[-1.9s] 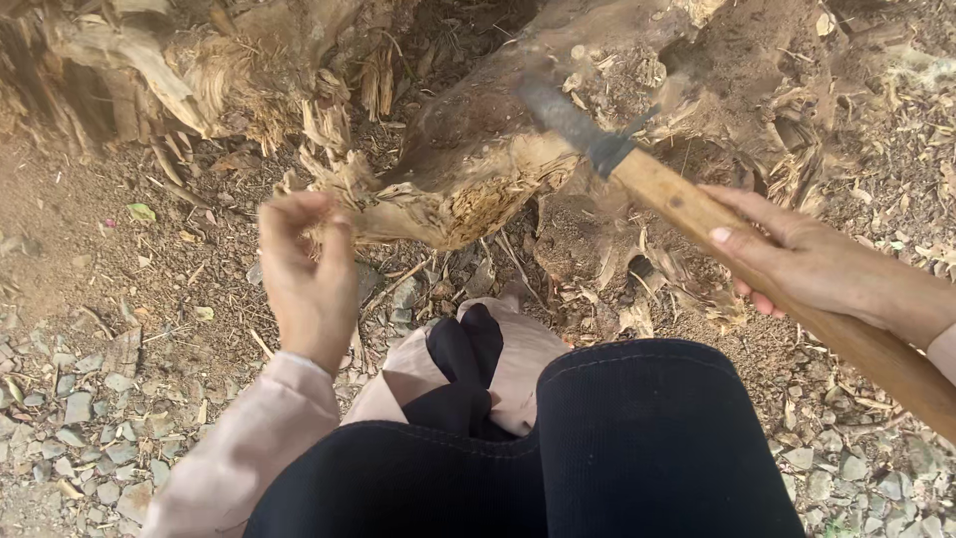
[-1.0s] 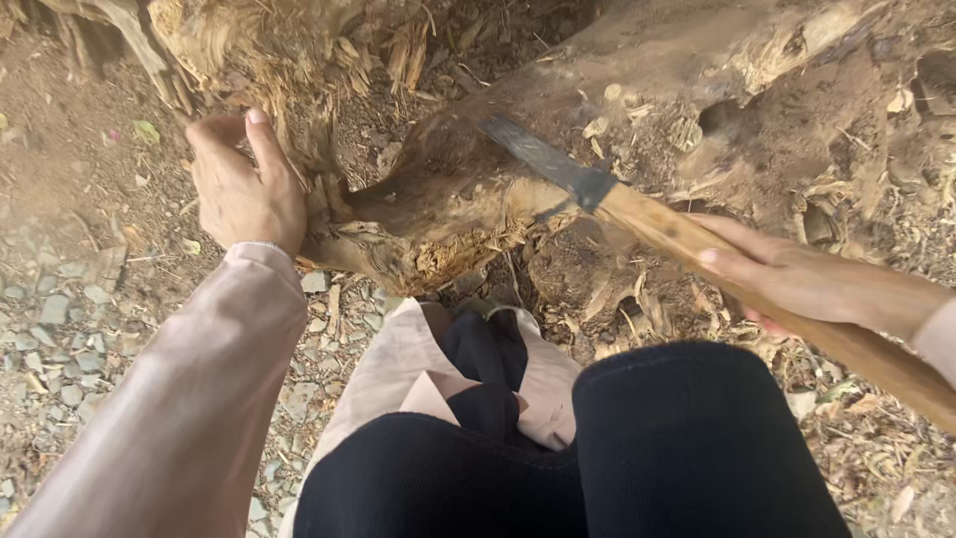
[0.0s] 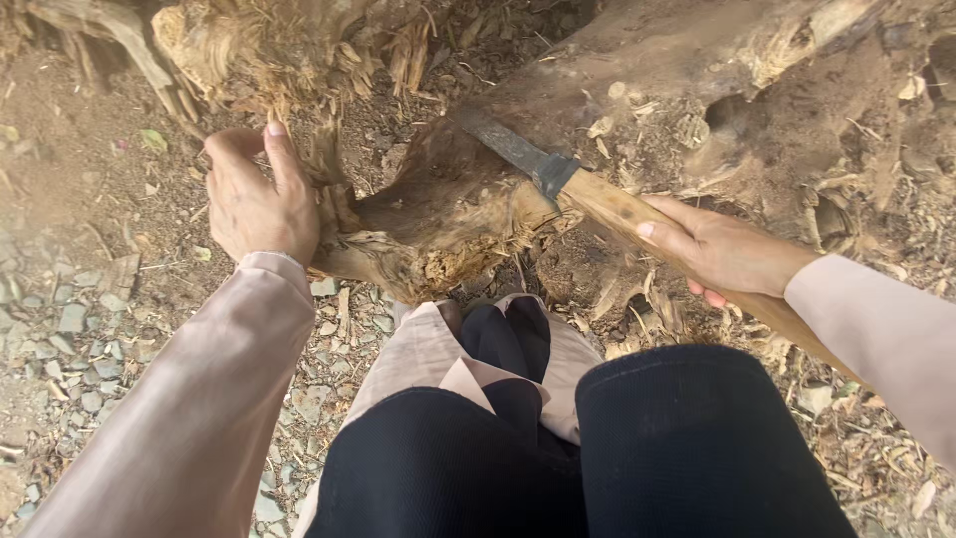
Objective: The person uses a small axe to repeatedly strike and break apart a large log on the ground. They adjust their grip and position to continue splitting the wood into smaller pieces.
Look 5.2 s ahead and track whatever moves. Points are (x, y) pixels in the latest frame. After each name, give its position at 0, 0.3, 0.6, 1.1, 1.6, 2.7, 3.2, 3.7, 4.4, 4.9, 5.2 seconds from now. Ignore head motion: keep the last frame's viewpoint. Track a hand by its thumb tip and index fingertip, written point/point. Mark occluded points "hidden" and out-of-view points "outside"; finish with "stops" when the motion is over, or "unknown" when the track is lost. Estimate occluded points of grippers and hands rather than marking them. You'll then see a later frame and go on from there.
small axe with wooden handle: (665, 239) (773, 241) (762, 247) (768, 219) (721, 190) (788, 178) (763, 160) (717, 244) (778, 127) (738, 252) (762, 193)
right hand: (656, 239)/(660, 212) (762, 253)/(755, 223) (777, 261)/(772, 231) (779, 227)/(778, 209) (739, 211)/(731, 201) (831, 211)/(812, 178) (783, 161)/(777, 154) (708, 259)/(709, 251) (824, 135)/(783, 97) (755, 274)/(738, 240) (806, 220)/(775, 181)

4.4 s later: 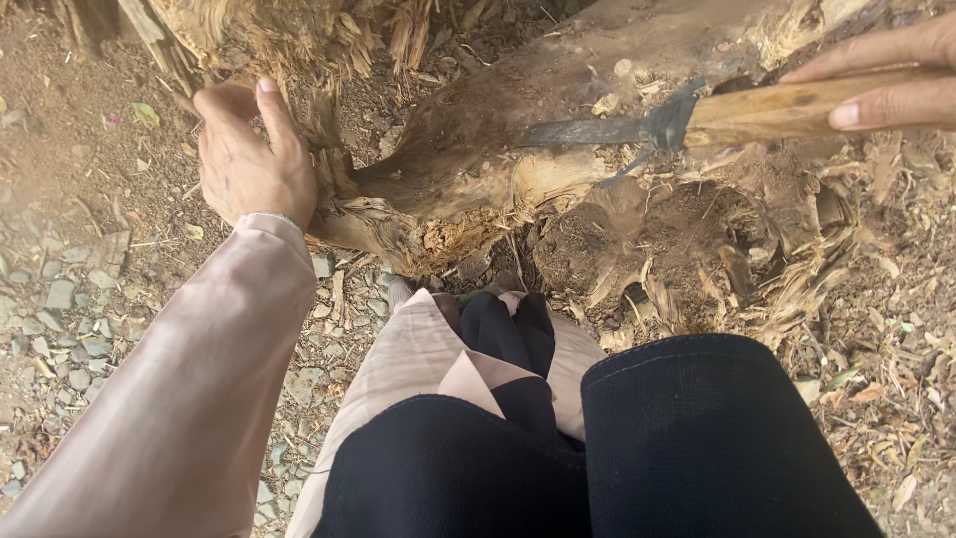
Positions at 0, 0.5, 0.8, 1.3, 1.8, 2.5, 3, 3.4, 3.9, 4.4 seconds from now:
small axe with wooden handle: (784, 112) (740, 238) (765, 179) (620, 171) (677, 121) (683, 197) (651, 259) (517, 168) (290, 86) (192, 165)
large splintered log: (545, 117) (546, 115) (546, 113) (544, 111) (551, 109) (558, 122) (568, 123) (555, 110) stops
left hand: (264, 82)/(242, 98) (260, 84)/(238, 103) (261, 86)/(240, 106) (262, 82)/(243, 101) (285, 85)/(266, 100) (331, 120)/(313, 117) (351, 141)/(326, 127) (399, 237)/(386, 106) outside/(222, 53) outside
right hand: (831, 121)/(790, 82) (756, 259)/(739, 227) (810, 206)/(780, 167) (626, 186)/(623, 158) (669, 137)/(679, 113) (680, 208)/(711, 218) (637, 235)/(627, 243) (533, 104)/(530, 106) (454, 53)/(421, 84) (321, 96)/(320, 130)

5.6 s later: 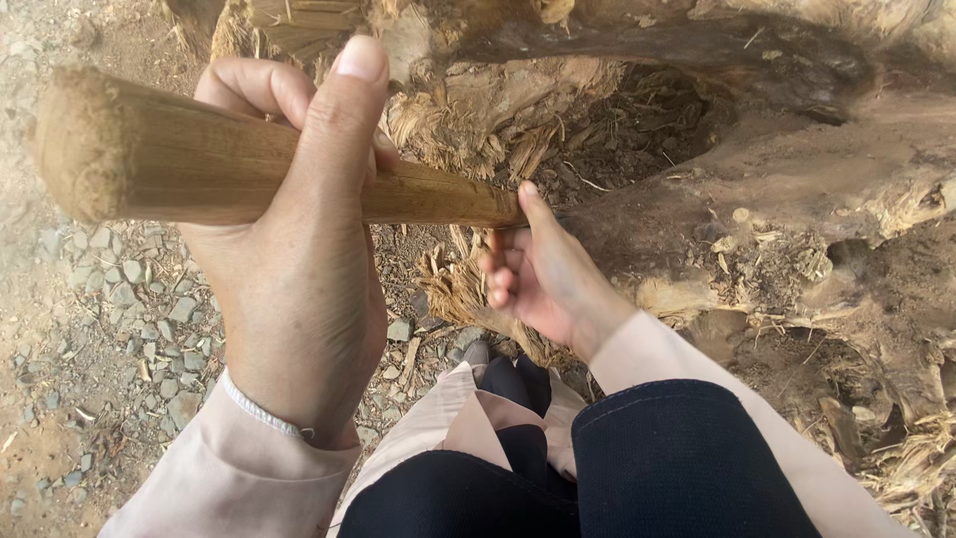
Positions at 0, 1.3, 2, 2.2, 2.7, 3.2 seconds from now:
small axe with wooden handle: (396, 193) (419, 190) (429, 213) (426, 207) (434, 191) (434, 180)
left hand: (343, 92)/(306, 144) (261, 34)/(242, 98) (289, 152)/(269, 180) (313, 144)/(280, 161) (382, 51)/(323, 80) (307, 144)/(264, 167)
right hand: (519, 191)/(495, 237) (394, 233)/(437, 212) (406, 245)/(443, 224) (414, 242)/(446, 219) (428, 227)/(459, 205) (427, 209)/(462, 191)

